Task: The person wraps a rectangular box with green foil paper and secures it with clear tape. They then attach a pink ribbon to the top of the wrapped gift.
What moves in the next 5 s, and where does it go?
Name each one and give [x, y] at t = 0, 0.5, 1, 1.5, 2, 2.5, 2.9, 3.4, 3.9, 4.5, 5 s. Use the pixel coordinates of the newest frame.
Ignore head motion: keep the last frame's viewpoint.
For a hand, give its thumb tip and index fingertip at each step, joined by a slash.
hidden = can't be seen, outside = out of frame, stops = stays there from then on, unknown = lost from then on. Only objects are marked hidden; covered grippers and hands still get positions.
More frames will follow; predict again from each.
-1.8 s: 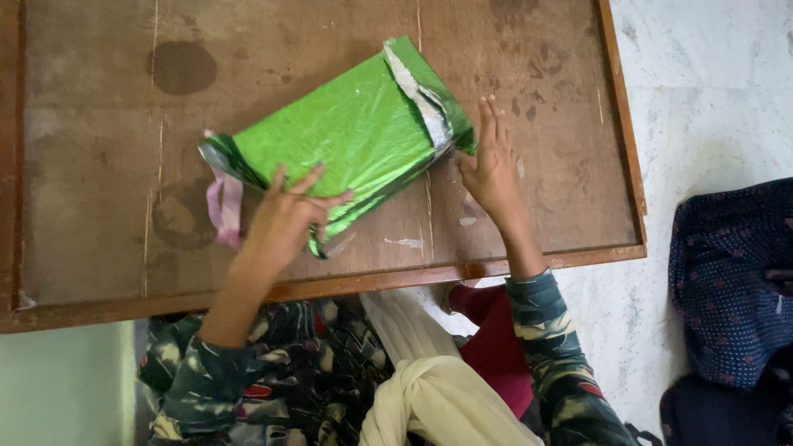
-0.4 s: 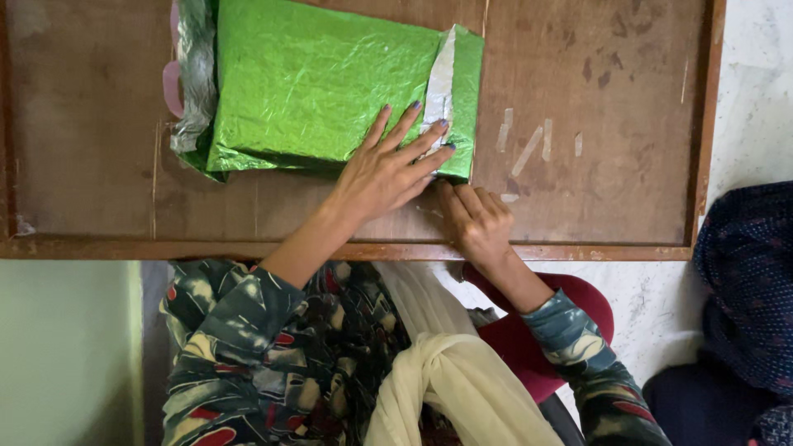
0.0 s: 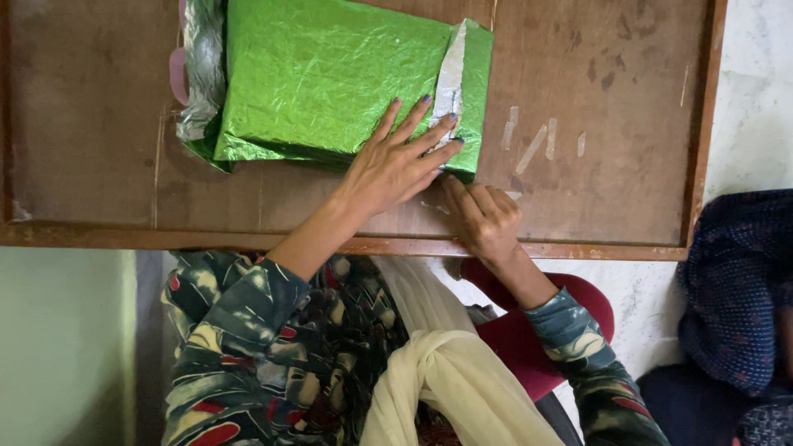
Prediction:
strip of clear tape: hidden hidden hidden [440, 196] [545, 145] [563, 158] [564, 172] [555, 170] [553, 172] [545, 165] [543, 167]
right hand: [452, 193]/[451, 177] [454, 190]/[453, 174] [449, 185]/[453, 176] [439, 223]/[438, 212] [548, 144]/[556, 141] [568, 160]/[566, 153] [556, 180]/[554, 170] [558, 180]/[555, 166] [552, 186]/[548, 171] [556, 183]/[543, 159] [553, 187]/[547, 174]

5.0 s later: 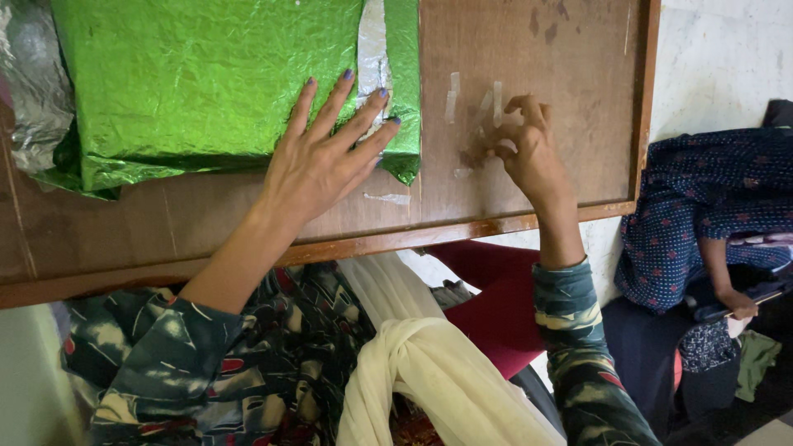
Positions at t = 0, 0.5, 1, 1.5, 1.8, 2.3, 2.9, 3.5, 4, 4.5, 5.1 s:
box wrapped in green foil: [235, 72] [235, 72] [241, 67] [244, 57] [245, 63] [240, 58] [246, 67] stops
left hand: [373, 162]/[393, 128] [373, 163]/[394, 127] [371, 164]/[393, 130] [375, 189]/[370, 162] [358, 164]/[341, 163] [360, 163]/[345, 132] [373, 186]/[379, 109] [389, 191]/[381, 105] stops
right hand: [495, 154]/[489, 140] [496, 160]/[477, 127] [452, 112]/[469, 69] [429, 106]/[450, 48] [445, 117]/[442, 101] [408, 150]/[396, 137] [404, 179]/[395, 157] [408, 172]/[399, 157] [405, 170]/[388, 158] [400, 170]/[396, 156] [404, 170]/[402, 171]

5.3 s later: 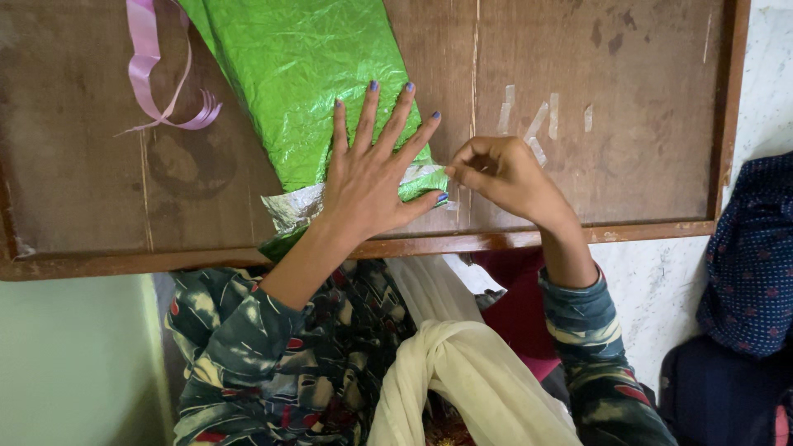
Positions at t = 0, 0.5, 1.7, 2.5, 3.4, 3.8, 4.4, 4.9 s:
strip of clear tape: hidden [430, 161] [434, 167] [495, 139] [498, 157] [497, 153] [494, 142] [494, 150]
right hand: [456, 171]/[456, 170] [438, 163]/[432, 149] [443, 168]/[440, 160] [513, 121]/[507, 130] [495, 156]/[502, 143] [502, 151]/[501, 144] [500, 146]/[497, 139] [500, 144]/[505, 133]

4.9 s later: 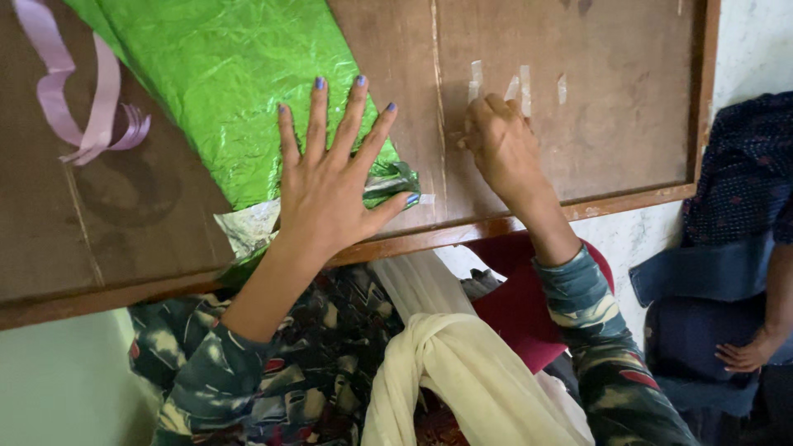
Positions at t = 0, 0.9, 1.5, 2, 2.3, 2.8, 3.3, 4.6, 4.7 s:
box wrapped in green foil: [250, 84] [250, 84] [257, 96] [275, 110] [302, 71] [299, 74] [287, 67] [299, 77] [298, 69]
left hand: [409, 196]/[392, 108] [411, 210]/[392, 123] [210, 91]/[128, 53] [230, 109]/[176, 75] [281, 124]/[235, 91] [226, 97]/[185, 79] [324, 159]/[321, 173] [328, 183]/[339, 171] [330, 183]/[339, 173]
right hand: [468, 132]/[472, 120] [428, 150]/[447, 103] [382, 165]/[385, 155] [396, 192]/[389, 138] [455, 108]/[468, 69] [351, 236]/[342, 162] [386, 212]/[347, 140] stops

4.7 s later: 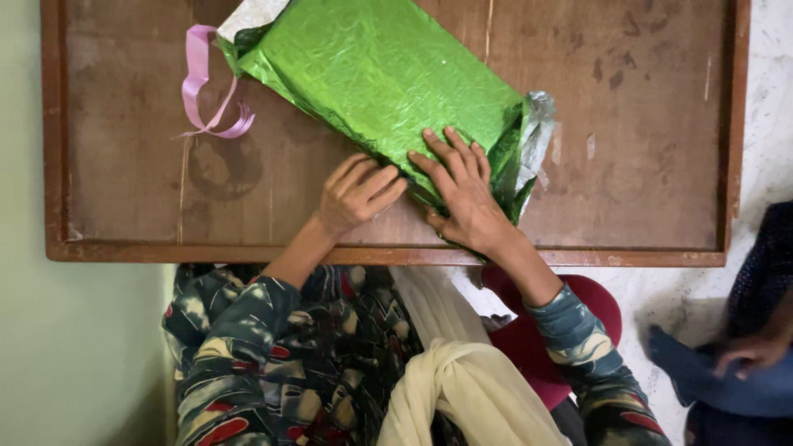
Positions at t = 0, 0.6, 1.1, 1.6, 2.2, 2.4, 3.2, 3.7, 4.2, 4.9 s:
left hand: [390, 189]/[400, 180] [395, 187]/[397, 175] [392, 194]/[396, 184] [396, 190]/[406, 181] [390, 189]/[399, 181] [392, 190]/[400, 179] [395, 189]/[401, 179] [392, 194]/[402, 184] [390, 202]/[397, 197] [375, 234]/[380, 226]

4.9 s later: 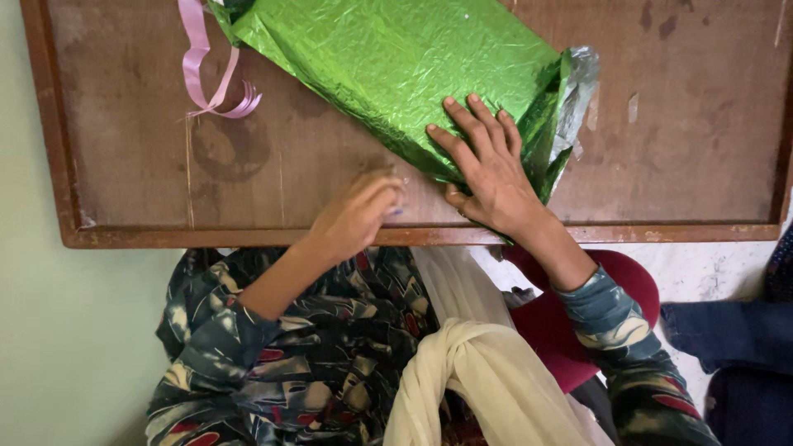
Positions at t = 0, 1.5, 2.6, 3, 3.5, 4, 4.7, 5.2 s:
box wrapped in green foil: [403, 62] [411, 65] [412, 65] [408, 60] [410, 65] [390, 111] [402, 101] [386, 99]
strip of clear tape: [400, 181] [354, 154] hidden hidden hidden hidden hidden hidden
left hand: [393, 211]/[398, 202] [352, 168]/[342, 152] [366, 104]/[318, 67] [400, 108]/[314, 81] [405, 123]/[334, 81] [383, 120]/[314, 51] [495, 217]/[543, 163] [437, 176]/[424, 136]
right hand: [452, 188]/[432, 128] [452, 191]/[433, 128] [490, 142]/[482, 111] [696, 41]/[662, 21] [566, 64]/[558, 46] [488, 139]/[477, 140] [690, 93]/[643, 90] [558, 214]/[584, 194]

